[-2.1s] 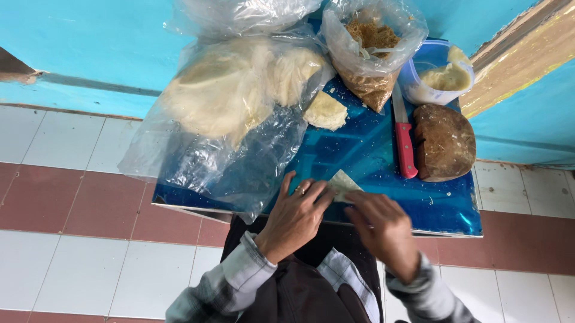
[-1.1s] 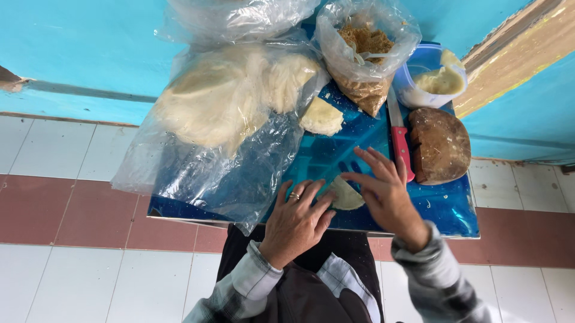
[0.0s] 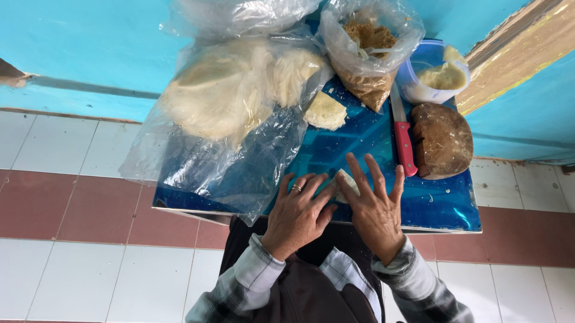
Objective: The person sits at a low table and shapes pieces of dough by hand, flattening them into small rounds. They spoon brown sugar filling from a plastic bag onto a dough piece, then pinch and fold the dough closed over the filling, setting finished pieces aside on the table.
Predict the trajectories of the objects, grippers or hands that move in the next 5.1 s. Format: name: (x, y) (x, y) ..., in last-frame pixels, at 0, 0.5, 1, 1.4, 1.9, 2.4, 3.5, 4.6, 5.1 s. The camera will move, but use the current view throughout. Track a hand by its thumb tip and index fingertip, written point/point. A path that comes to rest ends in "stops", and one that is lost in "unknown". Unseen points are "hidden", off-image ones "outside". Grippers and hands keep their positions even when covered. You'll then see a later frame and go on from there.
small clear plastic spoon: (378, 51) (378, 51) (382, 51) (376, 48) (386, 39) (391, 48) (352, 190) (353, 199) (358, 187)
left hand: (332, 208)/(333, 185) (334, 207)/(331, 187) (334, 209)/(334, 190) (329, 201)/(324, 187) (330, 198)/(322, 190) (327, 196)/(318, 191) (327, 190)/(320, 184) stops
right hand: (358, 196)/(340, 174) (380, 197)/(354, 180) (406, 58)/(405, 49) (395, 33)/(394, 35) (406, 29)/(405, 29) (418, 51)/(411, 52) (378, 190)/(375, 186) (382, 201)/(380, 197) (389, 189)/(385, 183)

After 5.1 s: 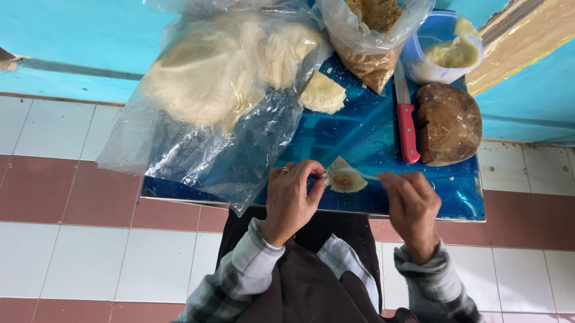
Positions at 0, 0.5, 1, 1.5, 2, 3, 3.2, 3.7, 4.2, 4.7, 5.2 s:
small clear plastic spoon: (358, 174) (379, 23) stops
left hand: (325, 180)/(320, 173) (327, 184)/(326, 173) (329, 183)/(328, 174) (336, 184)/(337, 174) (335, 188)/(338, 177) (336, 178)/(335, 172) (333, 178)/(334, 171) (336, 180)/(332, 178) (335, 184)/(335, 177) (332, 176)/(335, 175) (327, 173)/(332, 169)
right hand: (390, 176)/(386, 170) (394, 36)/(392, 20) (358, 186)/(370, 182) (348, 185)/(351, 178) (346, 191)/(343, 177) (342, 185)/(345, 176) (340, 180)/(344, 172) (342, 181)/(345, 172) (339, 177)/(343, 168) (340, 182)/(342, 174) (340, 179)/(344, 173)

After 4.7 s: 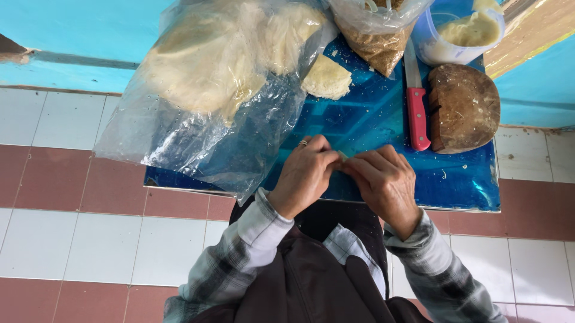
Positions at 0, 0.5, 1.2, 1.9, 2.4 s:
thin triangular dough wrapper: (342, 159) (343, 159) (345, 152) (340, 136) hidden
left hand: (338, 165)/(341, 164) (333, 162)/(338, 158) (339, 155)/(339, 149) (338, 139)/(333, 133) (167, 179)/(165, 171)
right hand: (346, 171)/(348, 163) (346, 168)/(350, 162) (351, 158)/(349, 149) (343, 143)/(343, 123) unknown

